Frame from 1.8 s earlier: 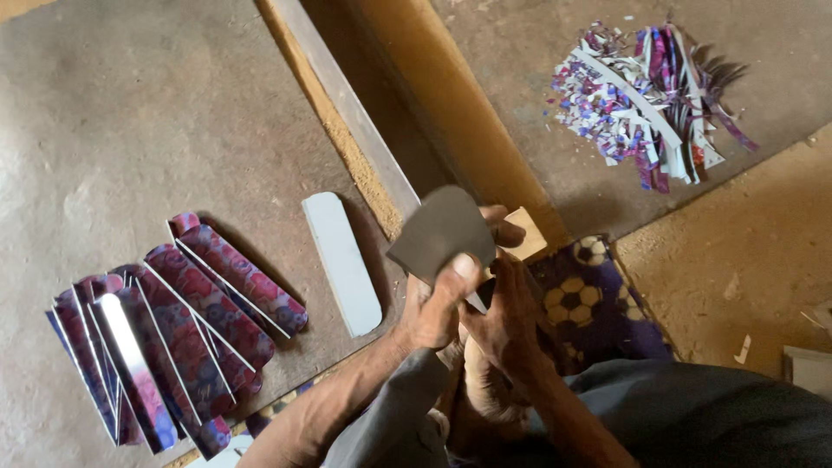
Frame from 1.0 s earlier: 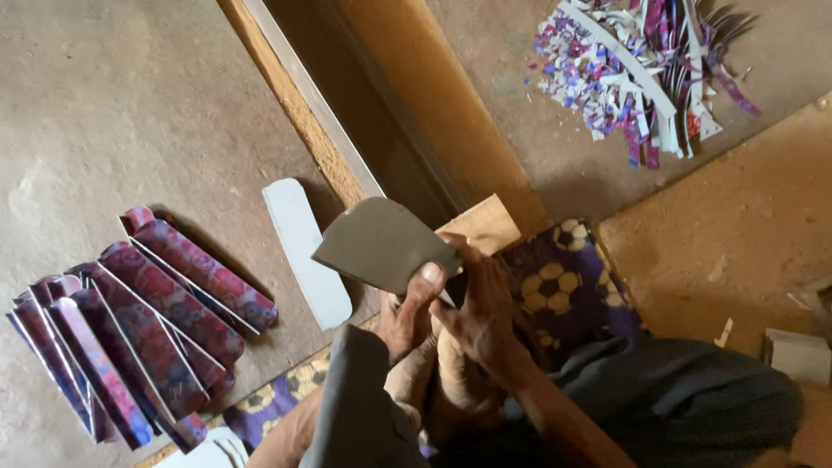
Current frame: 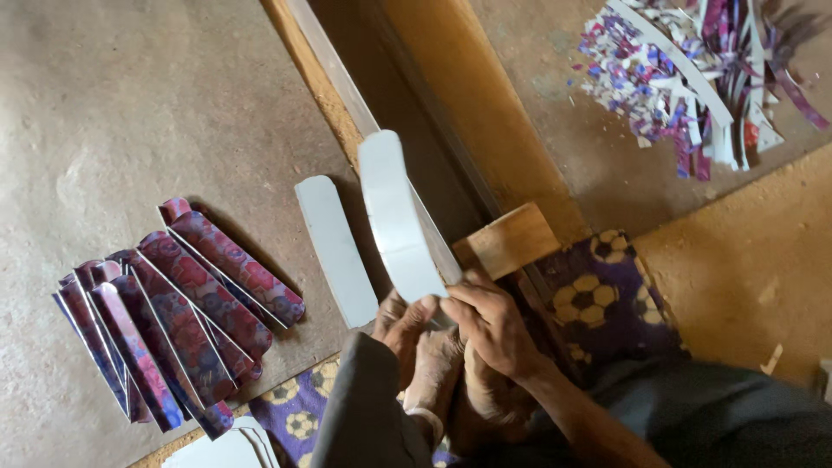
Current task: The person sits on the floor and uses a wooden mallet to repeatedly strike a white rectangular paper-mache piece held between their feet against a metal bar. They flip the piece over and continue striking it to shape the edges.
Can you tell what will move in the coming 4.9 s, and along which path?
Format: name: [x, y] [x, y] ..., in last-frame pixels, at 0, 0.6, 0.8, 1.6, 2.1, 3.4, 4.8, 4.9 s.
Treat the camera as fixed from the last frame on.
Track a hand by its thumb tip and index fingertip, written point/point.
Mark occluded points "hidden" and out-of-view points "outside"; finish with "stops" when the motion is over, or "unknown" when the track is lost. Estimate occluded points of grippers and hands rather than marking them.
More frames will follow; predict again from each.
white rounded sheet strip: [397, 221] [339, 224] [384, 204] [388, 190] [387, 190] [387, 190] [427, 236] [431, 238]
wooden mallet: [507, 243] [507, 243] [506, 249] [527, 206] [638, 255] [499, 214] [527, 260] [527, 255]
left hand: [426, 298]/[429, 286] [394, 265]/[373, 260] [419, 251]/[406, 254] [427, 246]/[418, 238] [428, 247]/[420, 237] [425, 245]/[418, 227] [461, 287]/[462, 291] [463, 290]/[464, 293]
right hand: [446, 301]/[444, 294] [542, 306]/[544, 282] [546, 348]/[561, 322] [568, 328]/[563, 332] [587, 347]/[591, 332] [575, 313]/[567, 333] [569, 344]/[584, 350] [572, 342]/[588, 348]

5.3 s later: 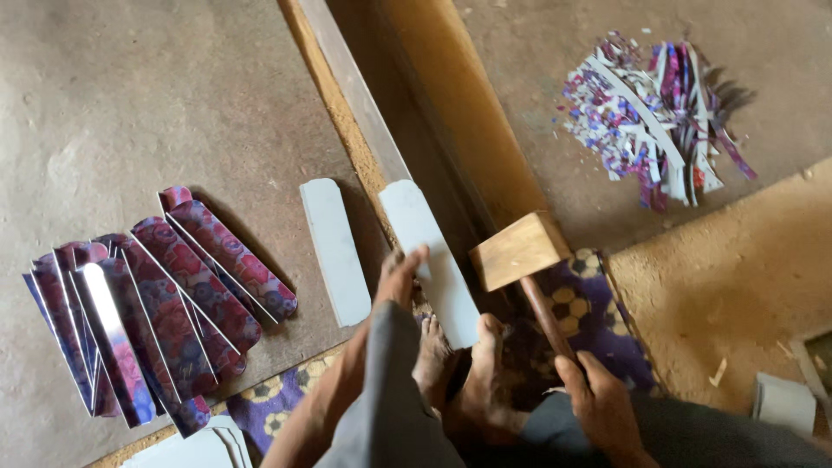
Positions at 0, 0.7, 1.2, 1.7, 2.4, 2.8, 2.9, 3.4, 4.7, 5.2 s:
white rounded sheet strip: [433, 264] [441, 269] [459, 266] [449, 262] [437, 268] [435, 267] stops
wooden mallet: [521, 255] [484, 199] [489, 191] [479, 185] [713, 286] [698, 179] [666, 240] [731, 239] [717, 230] [717, 316]
left hand: [425, 250]/[411, 249] [415, 206]/[416, 201] [425, 206]/[424, 205] [421, 206]/[422, 206] [409, 208]/[410, 201] [409, 208]/[410, 201] [408, 207]/[409, 200] [407, 208]/[406, 198] [417, 245]/[416, 252] [417, 242]/[420, 250]
right hand: [564, 358]/[569, 364] [532, 279]/[523, 308] [534, 272]/[533, 299] [527, 263]/[524, 297] [639, 303]/[597, 293] [609, 309]/[587, 309] [564, 317]/[560, 323] [654, 290]/[605, 298] [645, 348]/[616, 341] [600, 364]/[592, 359]

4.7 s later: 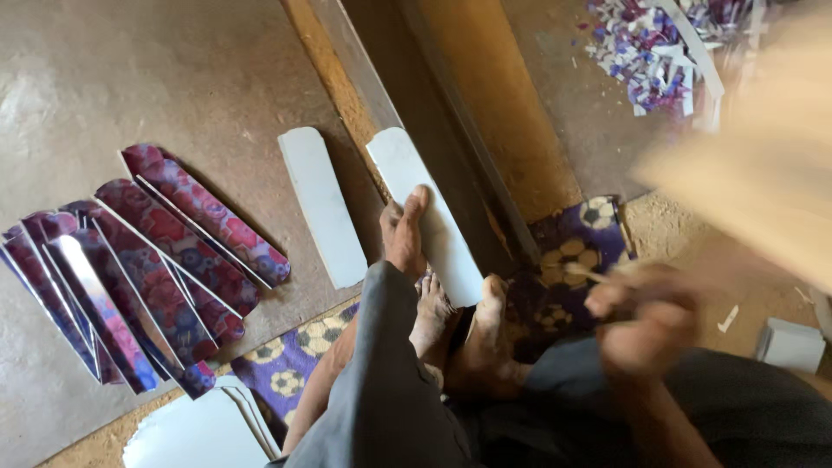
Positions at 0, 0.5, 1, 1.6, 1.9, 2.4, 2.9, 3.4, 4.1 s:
white rounded sheet strip: [430, 217] [430, 217] [428, 217] [424, 217] [421, 216] [422, 220] [424, 222] [427, 224] [414, 207]
wooden mallet: [754, 175] [737, 267] [584, 168] [718, 205] [717, 218] [726, 200] [616, 134] [515, 135] [498, 206]
left hand: [417, 194]/[416, 200] [416, 192]/[420, 199] [416, 192]/[421, 193] [412, 196]/[416, 206] [411, 198]/[412, 212] [411, 198]/[415, 214] [414, 200]/[416, 211] [414, 204]/[425, 207] [437, 244]/[440, 250]
right hand: [657, 303]/[625, 294] [607, 316]/[599, 309] [610, 295]/[600, 313] [607, 285]/[582, 296] [609, 311]/[589, 309] [625, 299]/[594, 304] [588, 246]/[561, 272] [598, 210]/[565, 233] [544, 293]/[538, 316]

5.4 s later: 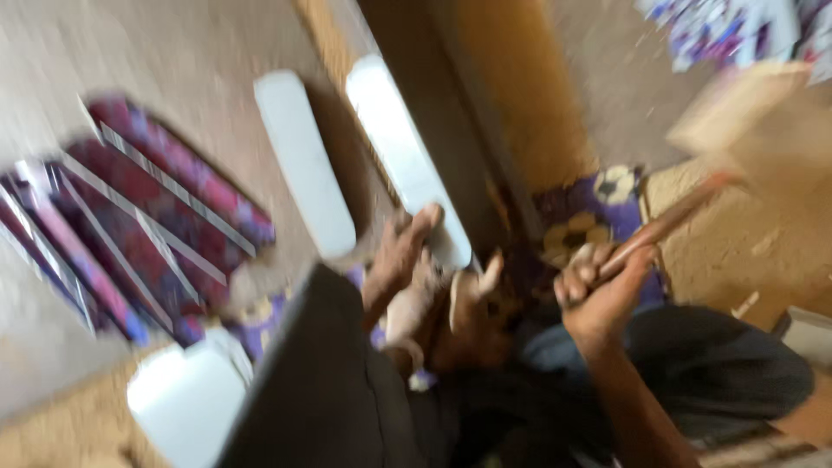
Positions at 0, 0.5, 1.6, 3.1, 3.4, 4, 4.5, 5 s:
white rounded sheet strip: [408, 161] [418, 186] [457, 160] [380, 228] stops
wooden mallet: [747, 137] [558, 103] [527, 162] [516, 158] [505, 144] [788, 325] [763, 393] [533, 174]
left hand: [428, 208]/[427, 207] [442, 229]/[439, 234] [385, 201]/[386, 191] [465, 246]/[440, 180] [462, 244]/[439, 183] [462, 247]/[440, 186] [460, 245]/[438, 184] [452, 245]/[429, 185]
right hand: [623, 250]/[578, 274] [575, 219]/[550, 254] [566, 236]/[566, 217] [545, 265]/[536, 283] [541, 258]/[527, 278] [624, 341]/[610, 318] [675, 352]/[638, 355] [557, 286]/[553, 280]

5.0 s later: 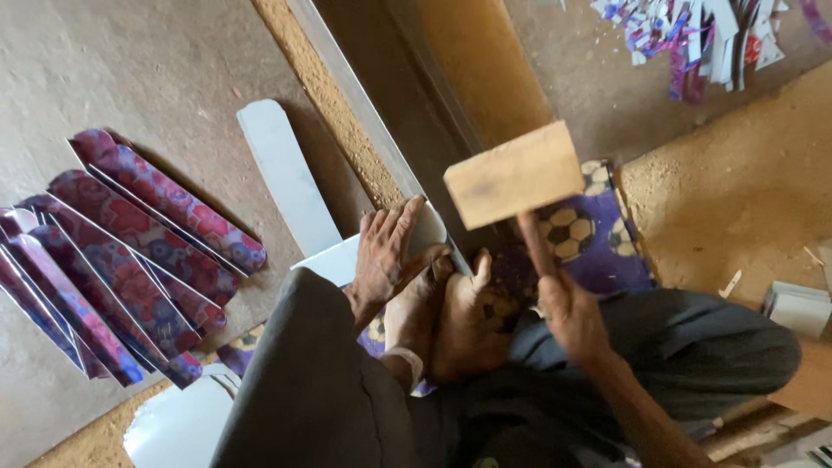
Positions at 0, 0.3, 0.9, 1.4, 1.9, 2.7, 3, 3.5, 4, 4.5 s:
white rounded sheet strip: [368, 250] [366, 245] [399, 246] [382, 240] [364, 247] [364, 248] [363, 248] [363, 249] [360, 253] [384, 222]
wooden mallet: [515, 178] [490, 191] [500, 189] [500, 189] [499, 192] [495, 152] [778, 319] [764, 341] [518, 186] [507, 184]
left hand: [444, 254]/[415, 198] [419, 251]/[434, 212] [334, 239]/[324, 222] [375, 248]/[361, 222] [423, 217]/[425, 194] [424, 217]/[420, 190] [423, 218]/[419, 192] [422, 218]/[418, 191] [425, 220]/[419, 192] [392, 190]/[396, 167]
right hand: [551, 284]/[546, 281] [523, 289]/[533, 280] [491, 244]/[494, 227] [458, 226]/[459, 210] [514, 263]/[524, 237] [540, 257]/[527, 276] [643, 330]/[624, 304] [702, 349]/[655, 326] [575, 280]/[562, 283] [534, 290]/[533, 273]

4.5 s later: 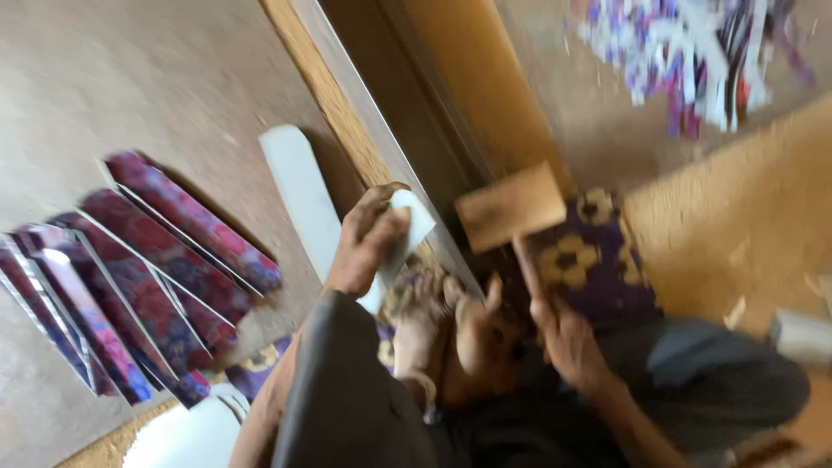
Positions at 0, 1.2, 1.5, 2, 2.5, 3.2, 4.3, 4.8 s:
white rounded sheet strip: [394, 244] [363, 179] [376, 156] [381, 150] [381, 148] [384, 149] [438, 195] [447, 195]
wooden mallet: [511, 211] [513, 214] [513, 208] [779, 363] [815, 377] [804, 212] [588, 164] [469, 64]
left hand: [403, 214]/[407, 192] [417, 248]/[417, 234] [427, 241]/[422, 223] [431, 229]/[428, 215] [433, 228]/[427, 225] [433, 226]/[435, 210] [442, 154]/[374, 122] [449, 153]/[390, 115]
right hand: [538, 316]/[537, 298] [543, 288]/[555, 263] [543, 308]/[542, 322] [727, 360]/[694, 333] [765, 354]/[688, 321] [632, 297]/[598, 308] [570, 269]/[563, 277] [526, 157]/[517, 185]

